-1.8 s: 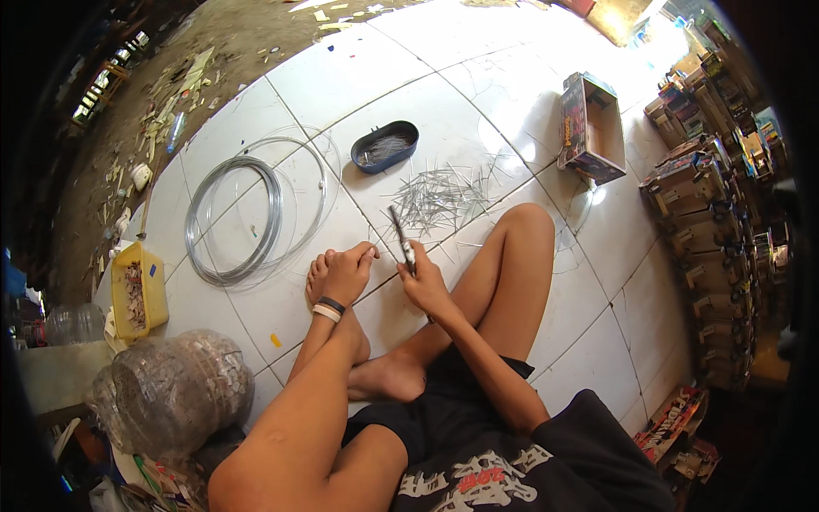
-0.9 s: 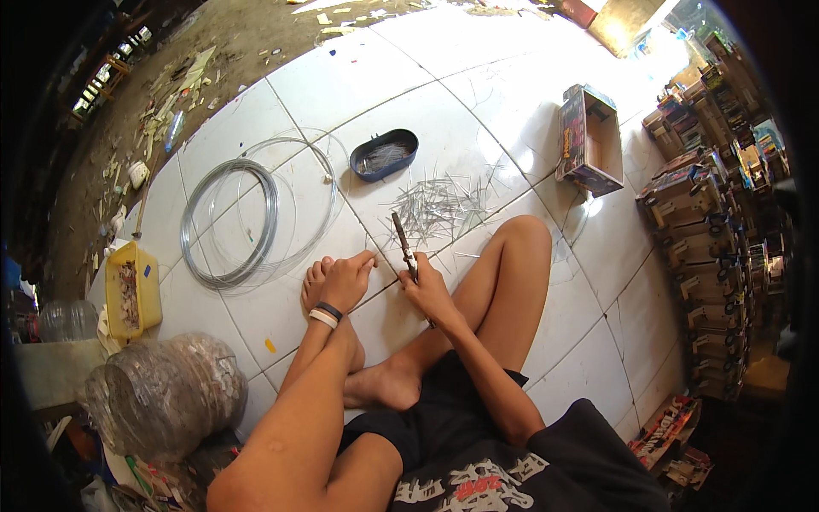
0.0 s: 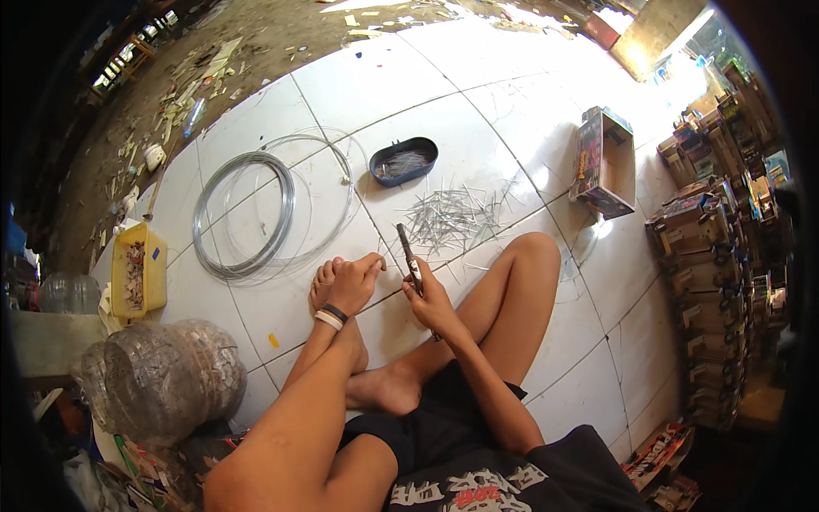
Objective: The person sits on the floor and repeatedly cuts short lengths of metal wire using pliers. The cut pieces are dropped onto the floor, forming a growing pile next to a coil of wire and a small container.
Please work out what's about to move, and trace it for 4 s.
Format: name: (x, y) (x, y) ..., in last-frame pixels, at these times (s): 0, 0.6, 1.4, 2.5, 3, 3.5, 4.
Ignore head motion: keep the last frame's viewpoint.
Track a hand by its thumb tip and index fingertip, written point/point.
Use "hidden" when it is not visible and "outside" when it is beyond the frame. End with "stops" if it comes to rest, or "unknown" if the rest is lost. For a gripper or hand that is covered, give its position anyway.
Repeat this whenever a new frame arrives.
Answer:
metal cutting pliers: (411, 261) (424, 251) (415, 259) (399, 266) (400, 249) (439, 248) (450, 262)
left hand: (382, 264)/(383, 268) (382, 262)/(381, 266) (378, 267)/(378, 267) (373, 265)/(372, 265) (275, 252)/(267, 253) (318, 290)/(309, 291) (386, 273)/(387, 266)
right hand: (403, 284)/(410, 257) (414, 268)/(424, 242) (409, 282)/(416, 252) (398, 289)/(402, 263) (397, 270)/(403, 243) (424, 259)/(429, 249) (435, 273)/(439, 264)

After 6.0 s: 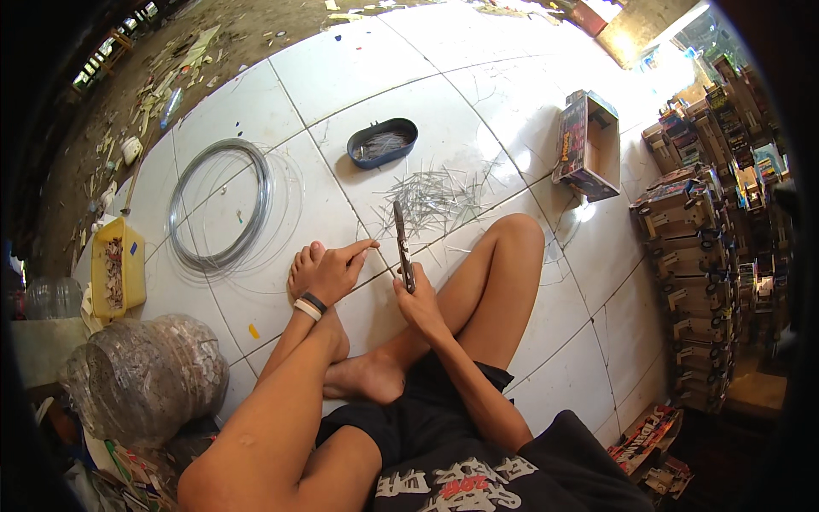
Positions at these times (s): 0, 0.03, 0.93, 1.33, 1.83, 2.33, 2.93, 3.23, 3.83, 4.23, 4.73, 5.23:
left hand: (365, 255)/(375, 243) (365, 254)/(375, 242) (361, 249)/(368, 240) (359, 251)/(368, 243) (360, 252)/(370, 243) (358, 249)/(366, 243) (358, 250)/(365, 243) (358, 251)/(367, 245) (351, 252)/(357, 244) (359, 249)/(369, 242) stops
right hand: (393, 281)/(401, 275) (393, 281)/(402, 274) (395, 268)/(407, 248) (391, 280)/(397, 259) (394, 278)/(401, 266) (403, 263)/(416, 250) (391, 273)/(401, 254) (390, 278)/(397, 260) (391, 278)/(401, 266) (393, 276)/(399, 260) (396, 275)/(401, 274) (402, 268)/(410, 259)

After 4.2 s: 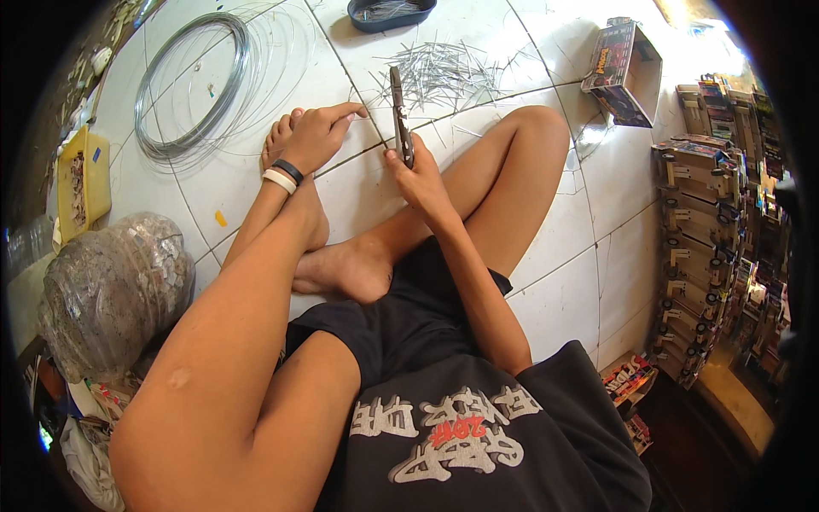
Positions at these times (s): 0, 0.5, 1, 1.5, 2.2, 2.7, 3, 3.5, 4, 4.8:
right hand: (388, 153)/(396, 136) (392, 152)/(397, 152) (400, 144)/(409, 136) (388, 143)/(402, 124) (383, 160)/(390, 140) (382, 162)/(393, 142) (383, 164)/(396, 146) (382, 162)/(398, 129) (390, 150)/(407, 119) (386, 158)/(408, 115)

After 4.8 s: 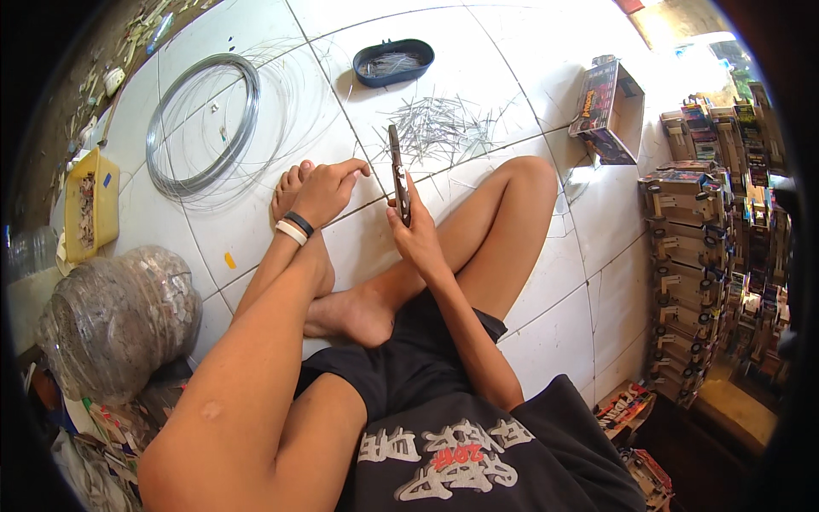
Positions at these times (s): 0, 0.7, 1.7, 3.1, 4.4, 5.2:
right hand: (388, 210)/(408, 169) (388, 213)/(393, 198) (389, 211)/(406, 176) (399, 210)/(409, 169) (371, 224)/(385, 203) (392, 198)/(407, 171)

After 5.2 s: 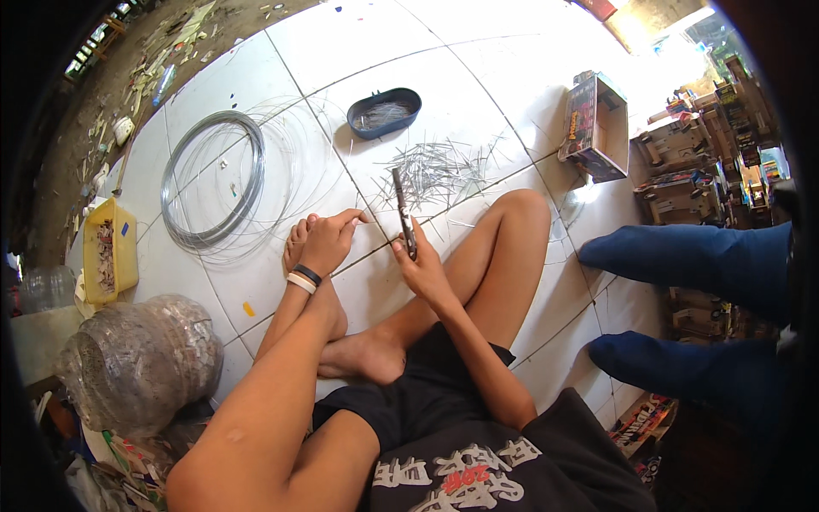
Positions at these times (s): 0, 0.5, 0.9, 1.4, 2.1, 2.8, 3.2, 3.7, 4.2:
metal cutting pliers: (404, 214) (382, 228) (380, 230) (377, 234) (394, 222) (388, 237) (393, 240) (394, 239) (368, 242)
left hand: (355, 221)/(362, 220) (356, 220)/(363, 217) (357, 220)/(364, 215) (355, 219)/(361, 211) (355, 222)/(362, 217) (276, 222)/(278, 221) (243, 248)/(241, 235) (298, 207)/(295, 198) (302, 201)/(297, 195)
right hand: (395, 243)/(407, 217) (375, 260)/(390, 227) (374, 264)/(386, 234) (371, 266)/(383, 237) (387, 254)/(396, 245) (383, 266)/(390, 257) (386, 265)/(393, 254) (389, 264)/(394, 256) (384, 279)/(383, 245)

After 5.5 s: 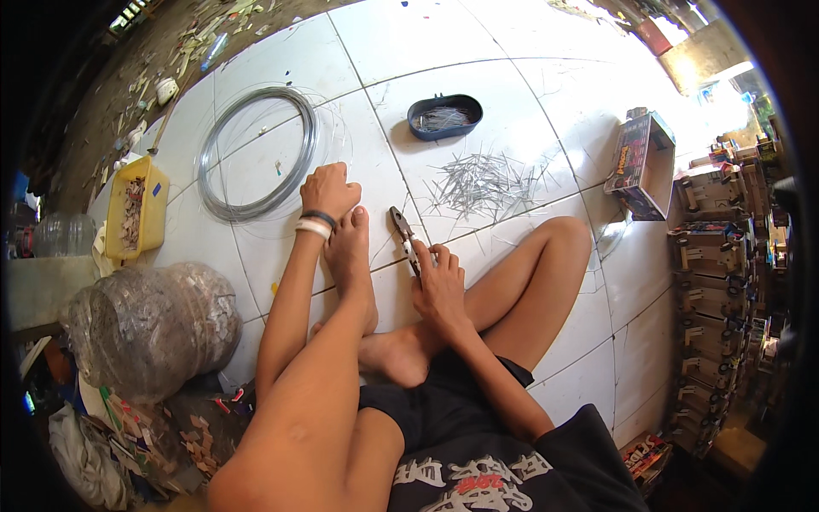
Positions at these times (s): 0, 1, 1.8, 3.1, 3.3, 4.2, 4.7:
metal cutting pliers: (408, 243) (415, 251) (415, 251) (416, 243) (422, 239) (447, 225) (449, 228)
left hand: (348, 186)/(339, 184) (322, 271)/(322, 241) (310, 179)/(276, 148) (392, 214)/(406, 192) (387, 194)/(402, 172) (396, 235)/(411, 216) (400, 235)/(417, 214)
right hand: (421, 279)/(420, 241) (501, 155)/(484, 148) (475, 185)/(466, 184) (426, 284)/(442, 262) (438, 278)/(433, 278) (437, 273)/(434, 250) (441, 277)/(438, 253)

